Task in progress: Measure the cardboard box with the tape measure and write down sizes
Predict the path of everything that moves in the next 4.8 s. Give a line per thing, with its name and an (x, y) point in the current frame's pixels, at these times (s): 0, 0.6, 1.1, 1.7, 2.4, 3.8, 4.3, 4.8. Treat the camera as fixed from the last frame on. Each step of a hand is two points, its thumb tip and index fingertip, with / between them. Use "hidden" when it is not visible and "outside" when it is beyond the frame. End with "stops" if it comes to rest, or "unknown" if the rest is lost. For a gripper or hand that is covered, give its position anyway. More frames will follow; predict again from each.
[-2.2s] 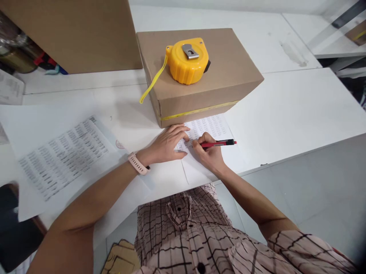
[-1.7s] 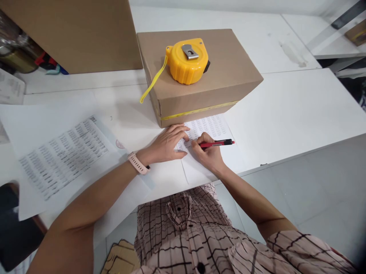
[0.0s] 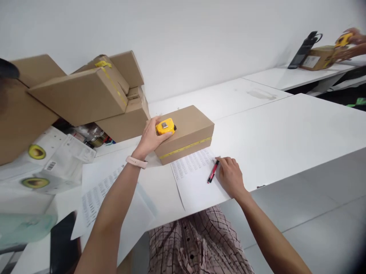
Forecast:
yellow tape measure: (166, 127) (179, 150) (131, 136) (134, 135) (193, 191) (164, 168) (143, 142) (186, 162)
cardboard box with yellow tape stripe: (184, 135) (184, 135) (184, 135) (184, 135) (184, 135) (184, 135) (179, 130) (175, 123)
left hand: (171, 133)/(162, 119) (178, 145)/(175, 136) (127, 128)/(130, 131) (133, 128)/(134, 131) (194, 189)/(195, 172) (173, 171)/(161, 156) (148, 140)/(143, 135) (193, 164)/(184, 152)
right hand: (224, 166)/(216, 159) (208, 137)/(202, 137) (202, 109)/(205, 108) (197, 114)/(204, 117) (177, 107)/(181, 112) (212, 93)/(202, 100) (196, 107)/(197, 108) (184, 93)/(183, 102)

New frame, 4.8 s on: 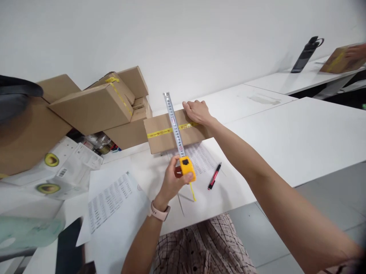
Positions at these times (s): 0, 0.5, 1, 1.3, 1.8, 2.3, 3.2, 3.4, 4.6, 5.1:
yellow tape measure: (187, 169) (198, 176) (199, 175) (187, 206) (196, 261) (188, 249) (163, 145) stops
red and black pen: (214, 176) (214, 176) (214, 176) (214, 176) (214, 174) (214, 172) (231, 168) (237, 168) (214, 173) (216, 177)
cardboard box with yellow tape stripe: (177, 131) (175, 130) (175, 130) (178, 143) (183, 145) stops
left hand: (193, 172)/(184, 159) (204, 178)/(197, 166) (205, 181)/(197, 168) (195, 221)/(185, 189) outside/(195, 231) (192, 264)/(178, 217) (166, 151)/(164, 139) (173, 171)/(172, 158) (202, 214)/(198, 193) (204, 215)/(198, 192)
right hand: (184, 103)/(184, 111) (176, 104)/(184, 112) (177, 104)/(185, 111) (186, 117)/(188, 120) (210, 143)/(205, 150) (201, 189)/(200, 194) (230, 174)/(225, 166) (227, 173)/(232, 167) (190, 176)/(195, 177) (190, 176)/(194, 179)

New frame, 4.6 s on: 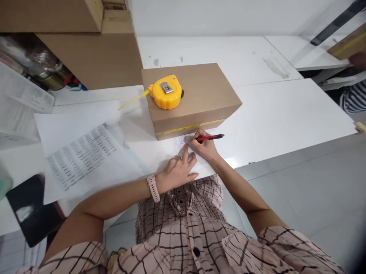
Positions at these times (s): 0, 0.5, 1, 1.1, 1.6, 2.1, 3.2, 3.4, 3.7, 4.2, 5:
yellow tape measure: (167, 92) (167, 92) (167, 92) (167, 92) (167, 92) (167, 92) (167, 92) (167, 92) (167, 92) (167, 92) (201, 112)
red and black pen: (208, 138) (208, 140) (207, 140) (207, 140) (207, 140) (207, 139) (207, 138) (208, 138) (215, 137) (219, 144) (225, 146)
left hand: (196, 173)/(193, 156) (196, 173)/(193, 155) (196, 174)/(192, 155) (196, 173)/(192, 155) (196, 173)/(192, 155) (195, 173)/(192, 155) (195, 173)/(192, 155) (195, 173)/(192, 155) (195, 173)/(192, 155) (197, 159)/(190, 152) (210, 100)/(198, 94)
right hand: (191, 139)/(196, 141) (189, 139)/(194, 142) (190, 139)/(194, 142) (190, 139)/(194, 142) (190, 139)/(195, 142) (190, 138)/(196, 141) (191, 138)/(197, 141) (192, 139)/(198, 141) (198, 136)/(203, 140) (230, 139)/(223, 132) (246, 112)/(224, 111)

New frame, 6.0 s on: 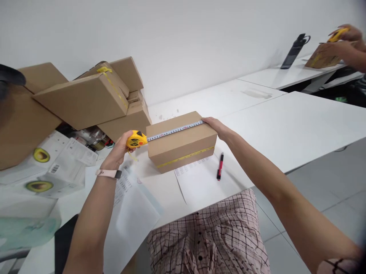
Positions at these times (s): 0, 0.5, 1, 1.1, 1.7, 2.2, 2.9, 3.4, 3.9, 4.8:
yellow tape measure: (136, 140) (136, 145) (188, 167) (195, 173) (165, 190) (142, 160) (195, 176) (201, 178) (201, 179) (199, 205)
cardboard box with yellow tape stripe: (182, 142) (182, 142) (182, 142) (182, 142) (182, 142) (179, 140) (175, 127) (174, 127) (174, 127) (179, 143)
left hand: (133, 132)/(138, 137) (136, 142)/(140, 138) (184, 159)/(196, 158) (189, 160)/(199, 160) (167, 187)/(162, 168) (142, 154)/(144, 149) (202, 174)/(197, 166) (208, 179)/(199, 169) (209, 179)/(199, 168) (207, 215)/(198, 191)
right hand: (201, 119)/(202, 123) (205, 106)/(211, 114) (176, 114)/(179, 118) (189, 117)/(184, 122) (206, 88)/(200, 99) (199, 110)/(199, 115) (177, 93)/(184, 107) (171, 101)/(183, 108) (171, 99)/(184, 107) (198, 134)/(194, 134)

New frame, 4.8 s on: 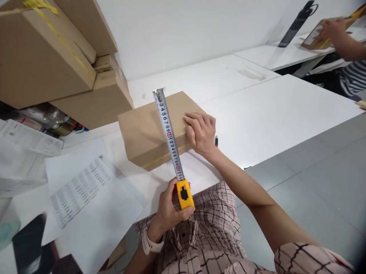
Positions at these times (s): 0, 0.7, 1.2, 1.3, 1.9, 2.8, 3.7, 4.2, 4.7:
yellow tape measure: (184, 196) (191, 213) (134, 141) (140, 131) (155, 112) (151, 116) stops
red and black pen: (217, 142) (217, 142) (217, 142) (217, 142) (217, 142) (213, 152) (188, 151) stops
cardboard box with yellow tape stripe: (163, 130) (173, 116) stops
left hand: (192, 207)/(184, 181) (199, 231)/(178, 188) (153, 158)/(146, 140) (154, 144)/(151, 132) (170, 131)/(166, 109) (192, 183)/(185, 171) stops
right hand: (186, 120)/(182, 119) (210, 185)/(195, 187) (201, 160)/(200, 150) (199, 161)/(199, 150) (199, 162)/(197, 148) (215, 147)/(213, 143) (179, 155)/(186, 158) stops

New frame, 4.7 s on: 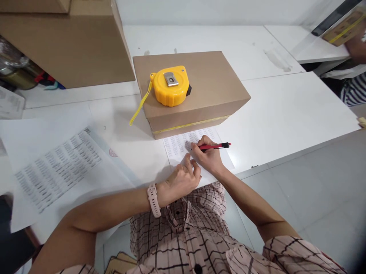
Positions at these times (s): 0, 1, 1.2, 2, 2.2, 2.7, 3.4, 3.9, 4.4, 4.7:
yellow tape measure: (170, 86) (170, 86) (170, 86) (170, 86) (170, 86) (170, 86) (170, 86) (212, 102) (102, 70) (66, 85)
red and black pen: (213, 146) (214, 145) (214, 145) (215, 144) (215, 145) (222, 145) (217, 148) (231, 155) stops
left hand: (200, 173)/(193, 162) (200, 173)/(193, 161) (201, 173)/(193, 161) (201, 173)/(193, 161) (200, 173)/(193, 161) (200, 173)/(193, 162) (193, 117)/(190, 75) (238, 103)/(210, 66) (97, 52)/(89, 46) (59, 63)/(63, 71)
right hand: (191, 143)/(201, 150) (194, 142)/(202, 149) (194, 143)/(202, 149) (195, 142)/(203, 149) (194, 142)/(203, 149) (201, 140)/(207, 147) (225, 144)/(217, 134) (271, 118)/(249, 110) (260, 48)/(272, 41) (229, 70)/(235, 60)

